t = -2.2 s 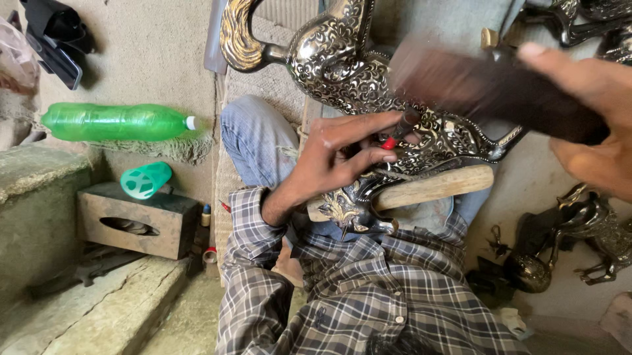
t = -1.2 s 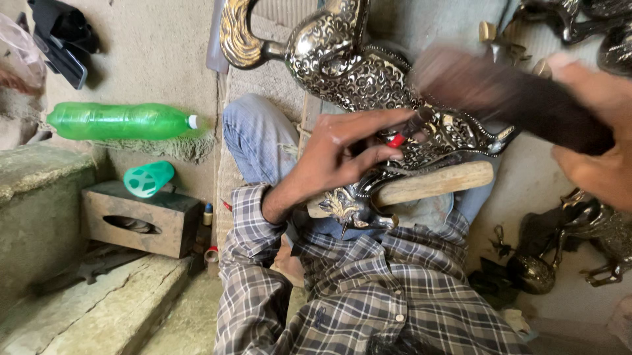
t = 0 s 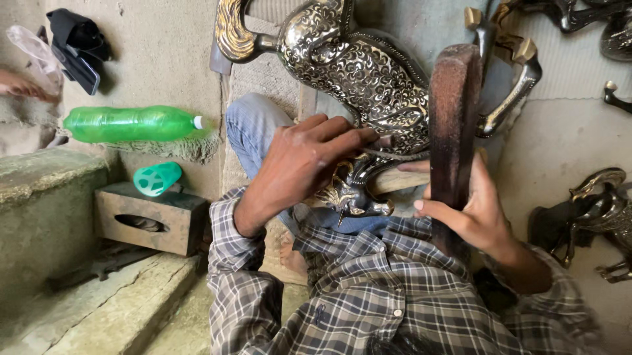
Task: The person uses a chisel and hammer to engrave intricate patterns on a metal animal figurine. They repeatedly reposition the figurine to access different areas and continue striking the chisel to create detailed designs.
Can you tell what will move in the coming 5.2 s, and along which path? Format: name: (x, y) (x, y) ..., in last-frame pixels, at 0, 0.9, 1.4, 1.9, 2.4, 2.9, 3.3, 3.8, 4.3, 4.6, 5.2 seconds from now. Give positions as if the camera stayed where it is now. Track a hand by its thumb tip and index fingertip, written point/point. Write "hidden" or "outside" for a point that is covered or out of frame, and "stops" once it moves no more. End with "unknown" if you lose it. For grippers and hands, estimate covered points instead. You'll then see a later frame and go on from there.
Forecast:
engraved metal horse figurine: (375, 89) (376, 79) (373, 75) (372, 74) (366, 75) (370, 74) (371, 73) (368, 72) (376, 70) stops
small chisel with red band: (383, 142) (395, 122) (380, 110) (381, 116) (394, 130) (406, 130) (410, 131) (415, 143) (399, 141) (416, 134) (416, 140)
dark wooden mallet bar: (454, 143) (502, 149) (559, 119) (577, 107) (483, 110) (523, 114) (503, 122) (494, 145) (542, 195) (540, 170) (561, 204)
left hand: (342, 160)/(366, 133) (385, 142)/(398, 105) (379, 138)/(381, 93) (381, 140)/(383, 98) (386, 146)/(404, 111) (384, 145)/(409, 119) (390, 147)/(418, 121) (376, 146)/(418, 128) (388, 149)/(406, 133) (398, 146)/(432, 120) (395, 149)/(430, 126)
right hand: (421, 202)/(437, 151) (448, 209)/(480, 155) (493, 180)/(561, 129) (513, 161)/(557, 114) (517, 156)/(536, 100) (505, 169)/(537, 98) (490, 172)/(517, 126) (485, 177)/(515, 158) (468, 191)/(533, 178) (468, 198)/(514, 182) (503, 200)/(569, 198)

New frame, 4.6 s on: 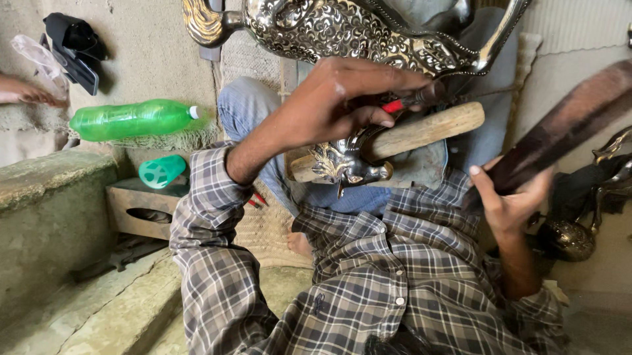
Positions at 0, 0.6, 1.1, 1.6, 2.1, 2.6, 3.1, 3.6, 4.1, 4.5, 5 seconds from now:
small chisel with red band: (410, 101) (411, 107) (409, 118) (411, 115) (411, 115) (413, 113) (409, 109) (406, 117) (403, 114) stops
dark wooden mallet bar: (558, 133) (578, 164) (488, 127) (496, 123) (551, 122) (544, 122) (520, 115) (526, 117) (521, 117) (493, 112) (573, 90)
left hand: (394, 116)/(425, 83) (391, 120)/(424, 90) (374, 115)/(424, 102) (385, 118)/(422, 99) (391, 121)/(426, 100) (391, 123)/(425, 97) (388, 127)/(418, 94) (386, 127)/(417, 100) (383, 132)/(413, 99) (382, 130)/(409, 103) (378, 129)/(401, 104)
right hand: (480, 171)/(530, 149) (516, 167)/(585, 155) (510, 148)/(543, 133) (505, 158)/(555, 129) (511, 157)/(533, 123) (512, 156)/(546, 122) (513, 149)/(555, 109) (519, 146)/(544, 116) (521, 148)/(541, 107) (522, 142)/(536, 96) (518, 150)/(532, 108)

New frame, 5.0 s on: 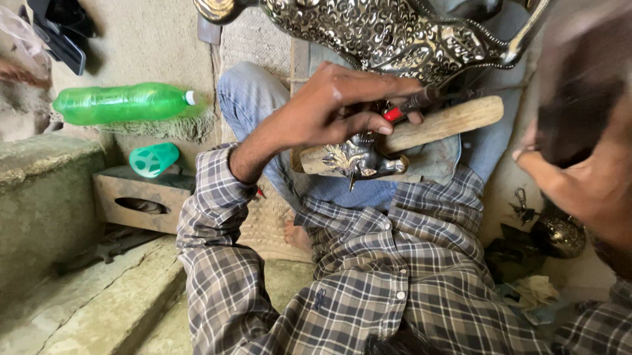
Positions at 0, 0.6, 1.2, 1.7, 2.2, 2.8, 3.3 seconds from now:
engraved metal horse figurine: (378, 30) (380, 29) (380, 32) (381, 32) (393, 29) (393, 29) (387, 22)
small chisel with red band: (408, 106) (408, 115) (406, 113) (403, 119) (267, 99) (308, 76) (300, 76)
dark wooden mallet bar: (583, 89) (573, 81) (574, 88) (589, 104) (563, 110) hidden hidden
thin rope: hidden hidden hidden hidden (385, 92) (401, 83) (384, 76)
left hand: (384, 122)/(410, 96) (384, 127)/(415, 101) (379, 126)/(407, 100) (387, 138)/(411, 106) (274, 97)/(266, 73) (326, 79)/(323, 63) (325, 69)/(318, 58)
right hand: (522, 148)/(541, 105) (525, 143)/(551, 94) (525, 144)/(546, 104) (528, 149)/(560, 93) (521, 114)/(605, 89) (501, 52)/(505, 33) outside

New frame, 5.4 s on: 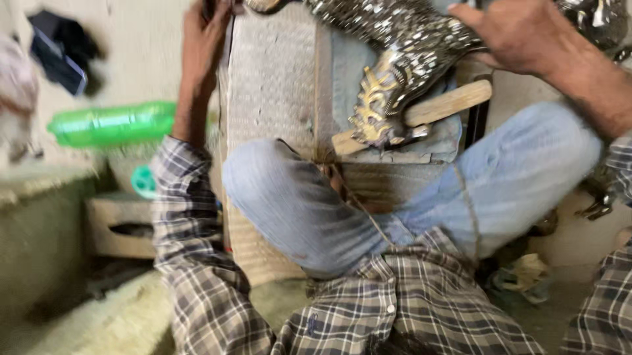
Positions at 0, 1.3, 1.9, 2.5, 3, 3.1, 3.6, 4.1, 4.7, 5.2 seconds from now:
engraved metal horse figurine: (405, 28) outside (432, 148) (402, 151) (429, 159) (404, 142) (417, 147) (418, 161) (427, 127) (384, 158)
small chisel with red band: hidden hidden (292, 23) outside outside outside outside outside outside (357, 21)
folded grey-blue cloth pad: (355, 69) (355, 69) (355, 69) (355, 69) (355, 69) (355, 69) outside outside (519, 24) (519, 24)
right hand: (431, 56)/outside (411, 34)/outside (540, 148)/(502, 74) (461, 242)/(437, 172) (475, 247)/(484, 202) (511, 158)/(532, 100) outside outside (442, 232)/(406, 202) (390, 245)/(365, 232)

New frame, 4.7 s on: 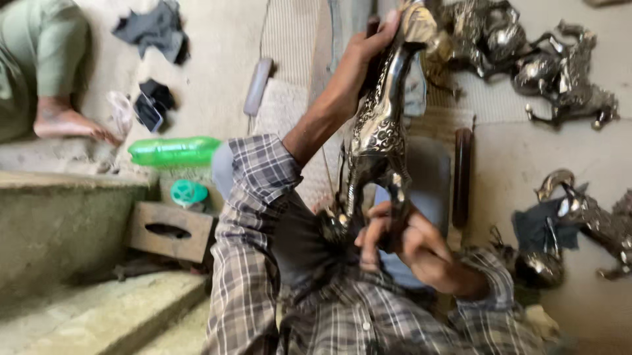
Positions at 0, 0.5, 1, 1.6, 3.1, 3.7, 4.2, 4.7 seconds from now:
engraved metal horse figurine: (377, 143) (356, 174) (371, 174) (368, 167) (355, 133) (361, 154) (379, 208) (381, 207)
small chisel with red band: (372, 35) (340, 79) (350, 71) (313, 191) (394, 172) (357, 187) (365, 184) (368, 185)
dark wooden mallet bar: (461, 177) (461, 177) (461, 177) (463, 168) (528, 154) (486, 139) (455, 127) (451, 141)
left hand: (392, 21)/(409, 31) (359, 68)/(365, 99) (365, 55)/(370, 86) (321, 194)/(326, 159) (385, 183)/(397, 145) (365, 195)/(357, 164) (365, 198)/(361, 182) (368, 193)/(367, 178)
right hand: (402, 239)/(373, 211) (371, 264)/(351, 253) (400, 257)/(374, 249) (464, 166)/(468, 157) (474, 226)/(487, 210) (476, 215)/(486, 189) (481, 207)/(473, 165) (525, 168)/(463, 158)

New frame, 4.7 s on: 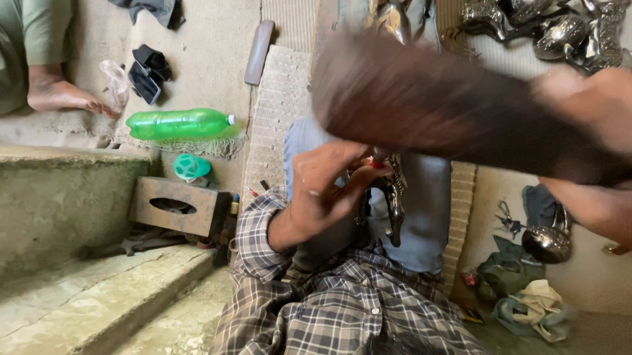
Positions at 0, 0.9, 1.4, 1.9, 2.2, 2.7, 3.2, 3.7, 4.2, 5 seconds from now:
engraved metal horse figurine: (390, 182) (373, 101) (371, 90) (372, 112) (371, 87) (369, 88) (369, 80) (389, 188) (389, 190) (384, 117)
small chisel with red band: (377, 159) hidden hidden hidden hidden hidden (368, 165) (372, 164) (376, 163) (410, 158)
dark wooden mallet bar: (469, 110) (446, 147) (442, 143) (446, 157) (439, 137) (440, 138) (443, 128) (448, 123) (466, 104) (576, 116)
left hand: (376, 168)/(377, 151) (364, 179)/(349, 149) (369, 182)/(356, 160) (373, 179)/(343, 149) (370, 173)/(341, 152) (370, 174)/(336, 153) (371, 170)/(348, 151) (379, 169)/(357, 155) (384, 171)/(365, 163) (405, 175)/(415, 139)
right hand: (546, 141)/(480, 129) (538, 151)/(483, 133) (538, 166)/(476, 150) (557, 160)/(485, 149) (555, 159)/(491, 135) (538, 150)/(480, 137) (534, 152)/(473, 118) (536, 170)/(484, 117) (561, 169)/(495, 123) (593, 166)/(564, 127)

